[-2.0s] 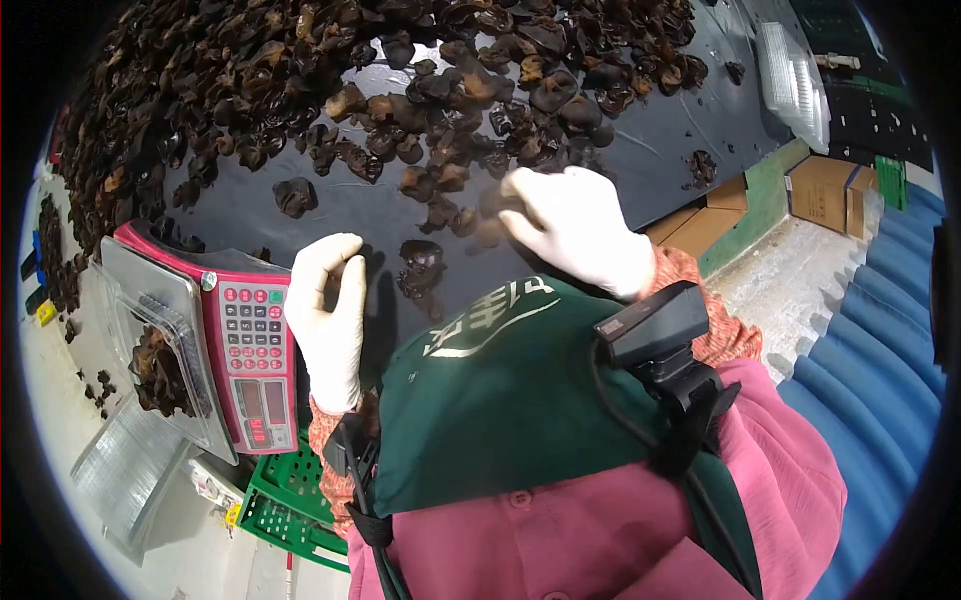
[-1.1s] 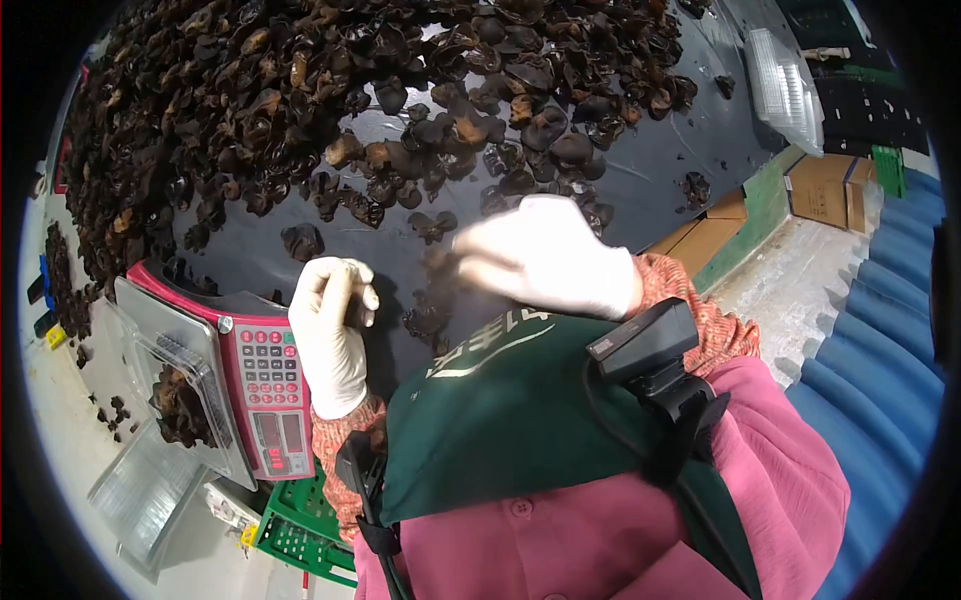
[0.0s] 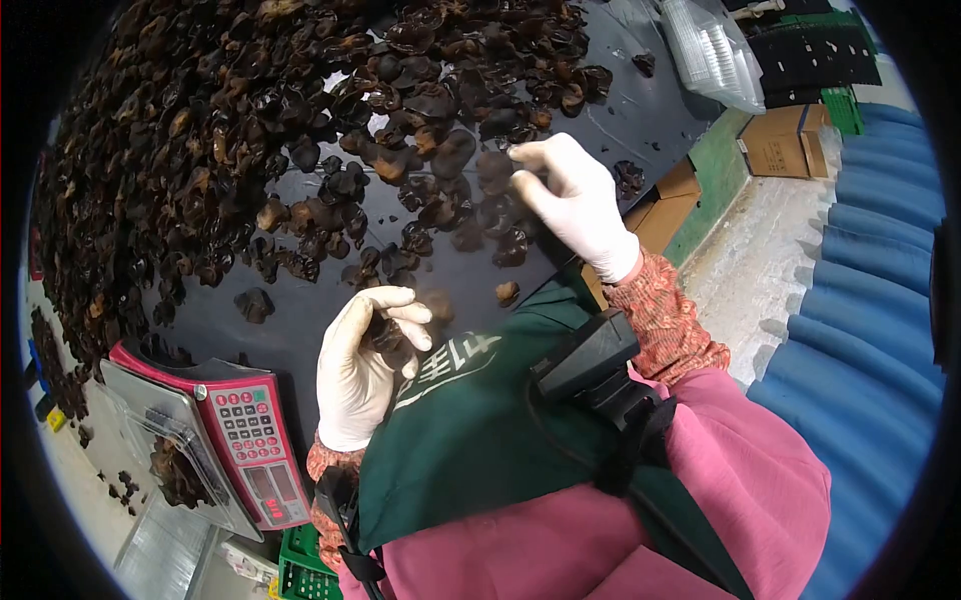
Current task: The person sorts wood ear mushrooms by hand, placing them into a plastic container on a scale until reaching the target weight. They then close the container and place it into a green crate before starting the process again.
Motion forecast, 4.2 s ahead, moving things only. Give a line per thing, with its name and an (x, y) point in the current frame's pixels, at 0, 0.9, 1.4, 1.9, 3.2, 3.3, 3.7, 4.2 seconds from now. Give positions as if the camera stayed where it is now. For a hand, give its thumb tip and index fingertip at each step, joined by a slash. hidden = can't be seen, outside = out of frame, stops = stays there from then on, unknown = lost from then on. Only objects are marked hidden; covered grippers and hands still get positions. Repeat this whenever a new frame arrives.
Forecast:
handful of wood ear mushrooms: (387, 339) (409, 328) (419, 324) (428, 320) (433, 338) (431, 339) (443, 340) (432, 335)
left hand: (353, 295)/(401, 294) (381, 286)/(425, 287) unknown
right hand: (522, 177)/(519, 154) (513, 172)/(517, 148) (495, 182)/(501, 151) (488, 272)/(478, 252) (562, 173)/(555, 156) (548, 202)/(541, 184) (513, 250)/(514, 242) (536, 225)/(527, 212)

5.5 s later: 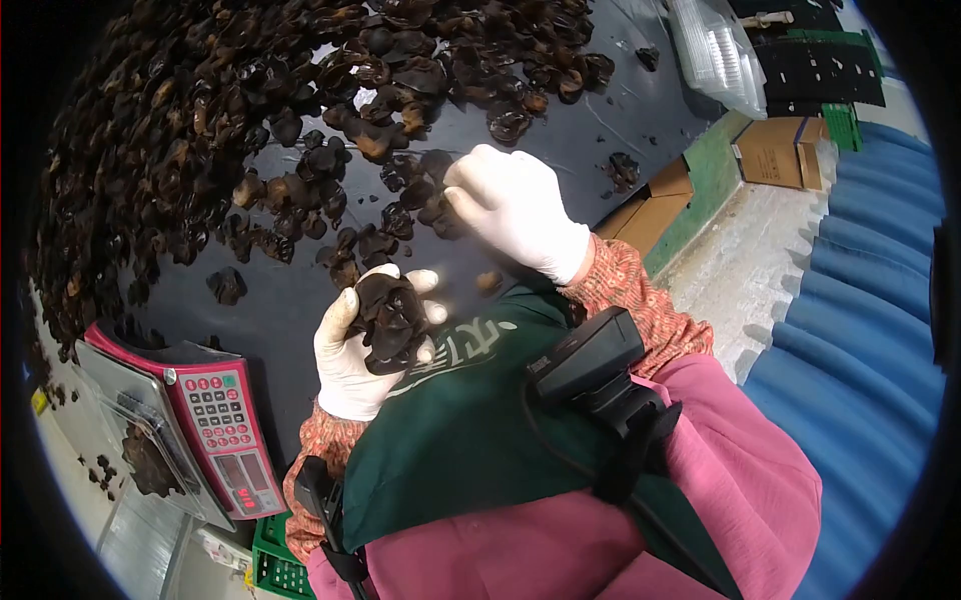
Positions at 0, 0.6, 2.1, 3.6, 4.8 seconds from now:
handful of wood ear mushrooms: (390, 319) (406, 321) (355, 309) (144, 453) hidden
left hand: (335, 287)/(388, 269) (351, 282)/(415, 260) (289, 279)/(342, 236) (124, 469)/(119, 471) (303, 411)/(284, 394)
right hand: (454, 198)/(455, 177) (462, 247)/(456, 228) (480, 203)/(459, 187) (437, 207)/(417, 202) (354, 369)/(335, 364)

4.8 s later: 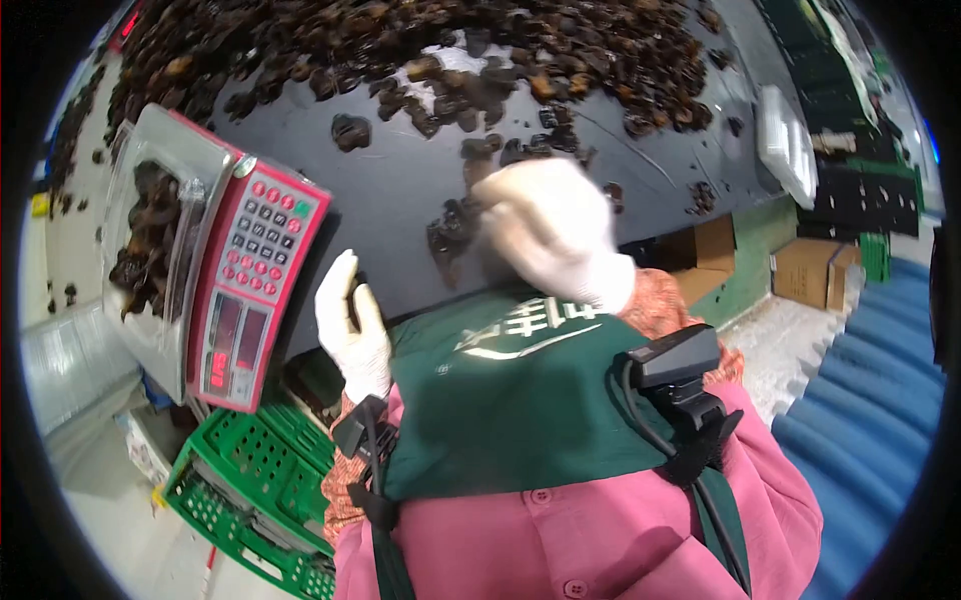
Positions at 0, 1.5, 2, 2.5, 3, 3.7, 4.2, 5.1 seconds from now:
dark wood ear mushroom: (736, 126) (736, 126) (736, 126) (736, 126) (736, 126) (736, 126) (699, 112) hidden
left hand: (356, 289)/(349, 258) (395, 238)/(391, 205) (394, 237)/(393, 204) (393, 238)/(392, 205) (391, 240)/(392, 208) (395, 238)/(394, 212) (395, 237)/(396, 212) (408, 244)/(401, 214)
right hand: (500, 208)/(493, 188) (629, 144)/(634, 126) (714, 207)/(721, 195) (679, 142)/(684, 135) (722, 174)/(731, 164) (700, 139)/(712, 134) (705, 117)/(713, 106) (602, 142)/(602, 112)

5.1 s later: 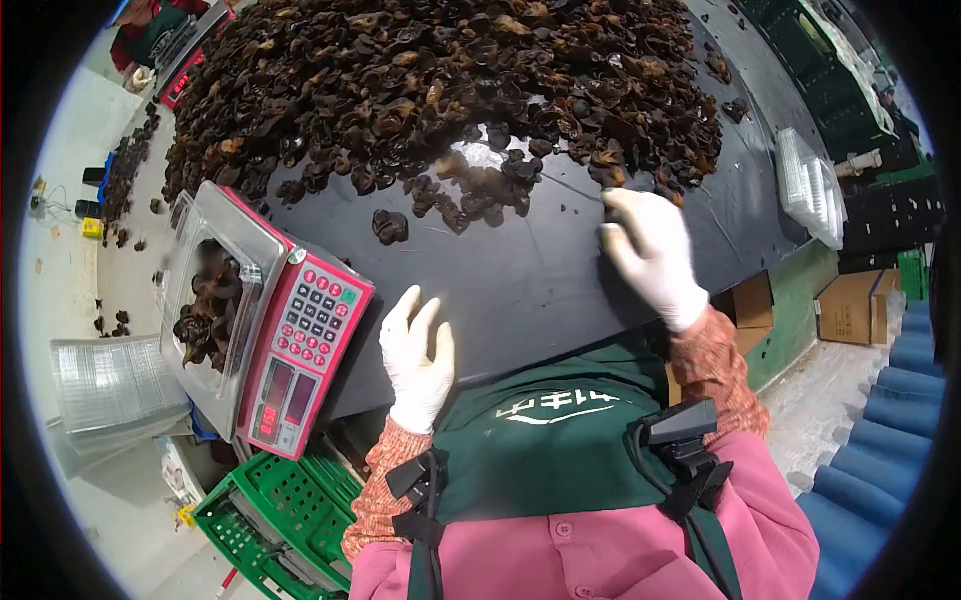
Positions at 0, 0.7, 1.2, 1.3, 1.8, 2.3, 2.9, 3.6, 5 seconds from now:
small wood ear mushroom: hidden (514, 258) (464, 236) (440, 283) (429, 360) (397, 382) hidden hidden hidden
left hand: (442, 328)/(435, 302) (444, 333)/(437, 304) (425, 332)/(420, 302) (400, 314)/(404, 281) (408, 323)/(425, 311) (374, 356)/(406, 346) (184, 312)/(167, 297) (246, 362)/(212, 324) (487, 305)/(513, 303)
right hand: (613, 229)/(610, 200) (559, 224)/(548, 204) (466, 245)/(463, 228) (449, 280)/(449, 273) (360, 425)/(324, 398) (511, 467)/(480, 436) (512, 488)/(461, 468) (551, 493)/(488, 481) (587, 297)/(590, 278)

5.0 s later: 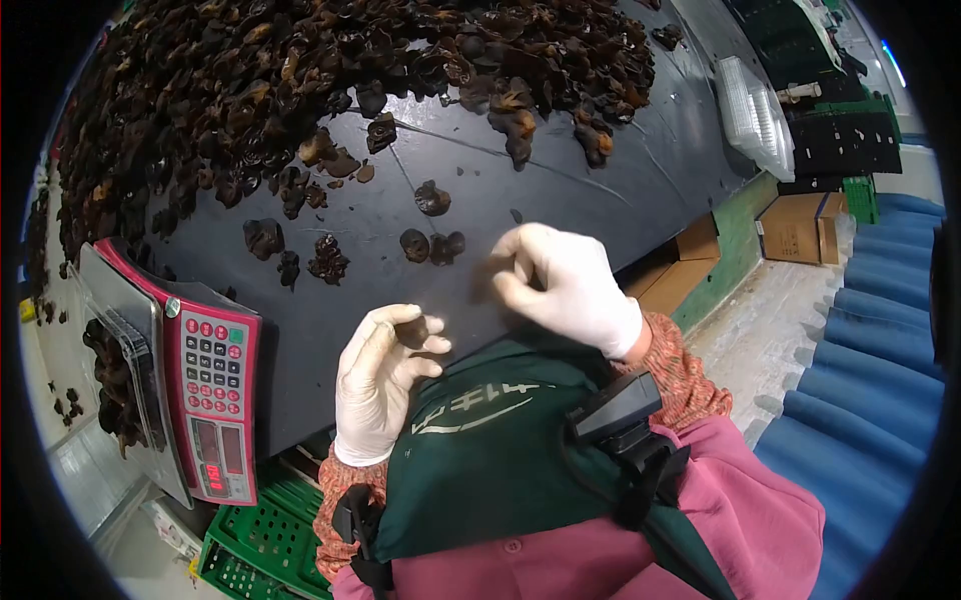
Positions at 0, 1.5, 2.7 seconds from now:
small handful of wood ear mushrooms: (413, 331) (370, 373) (328, 398)
left hand: (380, 320)/(413, 306) (334, 327)/(392, 310) (305, 367)/(333, 356)
right hand: (504, 282)/(504, 258) (370, 310)/(358, 297) (277, 279)/(258, 255)

